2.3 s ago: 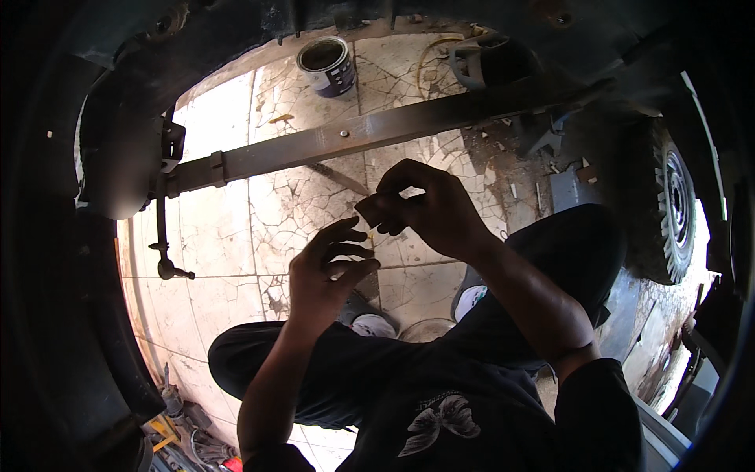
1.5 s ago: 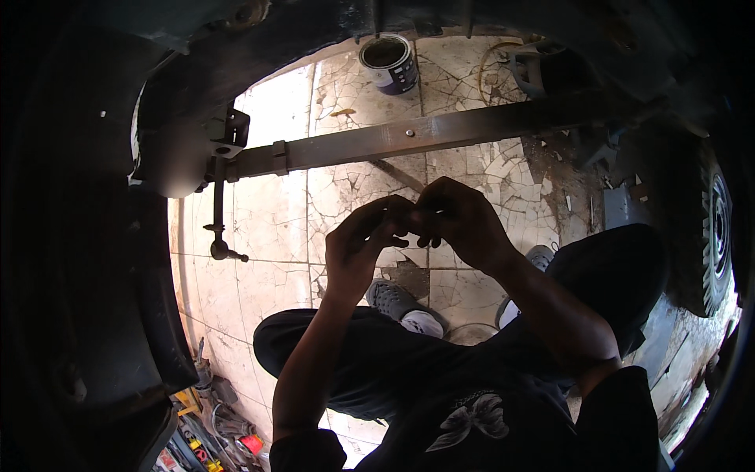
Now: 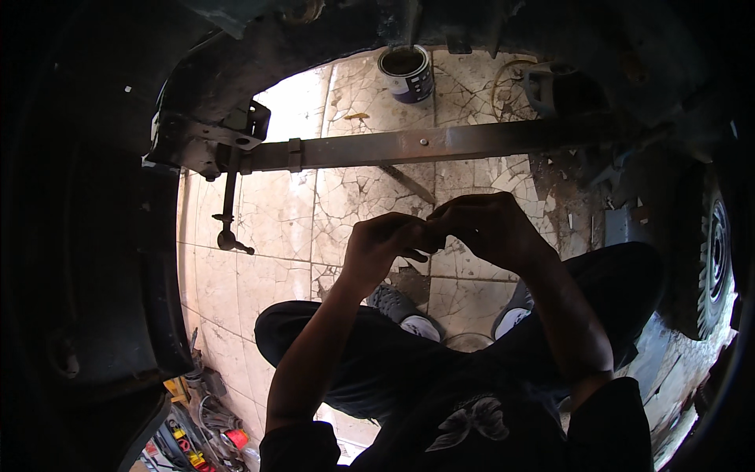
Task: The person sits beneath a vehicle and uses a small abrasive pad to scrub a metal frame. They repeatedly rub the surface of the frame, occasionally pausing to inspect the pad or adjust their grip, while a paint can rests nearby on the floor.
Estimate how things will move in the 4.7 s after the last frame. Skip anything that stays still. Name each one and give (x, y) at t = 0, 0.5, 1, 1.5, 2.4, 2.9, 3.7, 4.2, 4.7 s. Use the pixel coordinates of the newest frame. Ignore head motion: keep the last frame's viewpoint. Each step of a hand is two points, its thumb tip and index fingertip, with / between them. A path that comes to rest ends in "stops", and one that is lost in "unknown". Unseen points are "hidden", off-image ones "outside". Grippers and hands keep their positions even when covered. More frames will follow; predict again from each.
small folded abrasive pad: (433, 234) (425, 236) (430, 239) (421, 245) (433, 239) (431, 264) (438, 204) (492, 181) (477, 142)
left hand: (414, 227)/(423, 223) (411, 239)/(415, 233) (417, 240)/(414, 231) (409, 257)/(408, 238) (420, 248)/(425, 232) (424, 271)/(426, 264) (435, 244)/(429, 221) (382, 141)/(375, 134) (362, 130)/(363, 130)
right hand: (444, 231)/(433, 222) (439, 234)/(430, 224) (439, 223)/(432, 214) (433, 233)/(424, 222) (446, 245)/(431, 235) (445, 263)/(446, 263) (445, 204)/(438, 198) (481, 183)/(482, 178) (470, 151)/(475, 145)

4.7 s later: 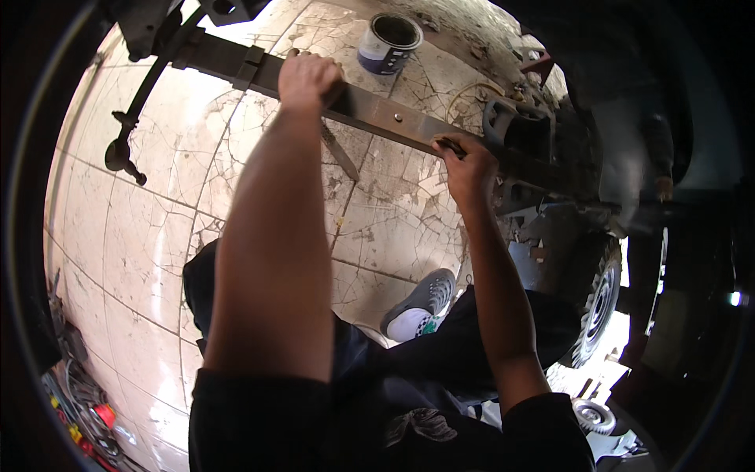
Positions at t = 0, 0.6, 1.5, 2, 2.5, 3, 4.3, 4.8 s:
small folded abrasive pad: (447, 145) (440, 147) (441, 130) (440, 117) (443, 114) (436, 129) (428, 137) (429, 129)
left hand: (328, 78)/(326, 79) (341, 70)/(329, 87) (349, 69)/(333, 84) (350, 74)/(342, 85) (346, 71)/(342, 80) (345, 73)/(336, 82) stops
right hand: (436, 151)/(442, 147) (428, 140)/(434, 138) (427, 127)/(438, 125) (428, 121)/(438, 118) (431, 117)/(442, 116) (426, 127)/(433, 125) (414, 133)/(420, 129) (421, 127)/(424, 123)

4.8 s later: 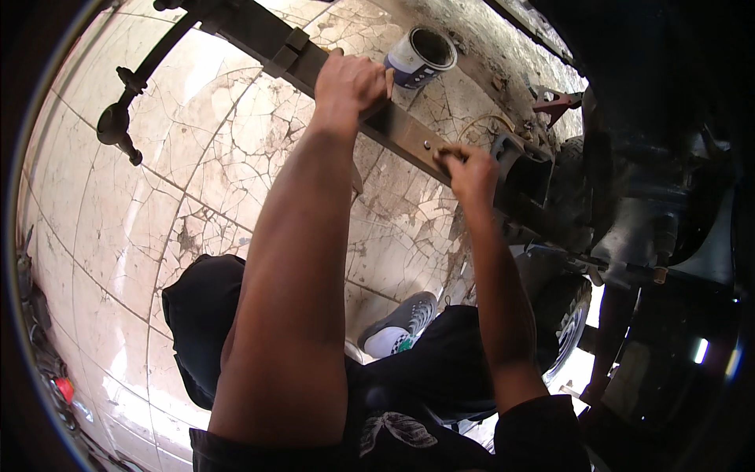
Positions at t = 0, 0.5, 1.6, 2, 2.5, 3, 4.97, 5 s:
small folded abrasive pad: (447, 155) (445, 140) (430, 129) (457, 148) (426, 120) (420, 126) (418, 128) (417, 135)
right hand: (440, 152)/(443, 147) (436, 143)/(442, 142) (419, 133)/(421, 125) (442, 147)/(444, 142) (410, 120)/(419, 117) (409, 126)/(418, 122) (408, 126)/(415, 128) (407, 130)/(413, 132)

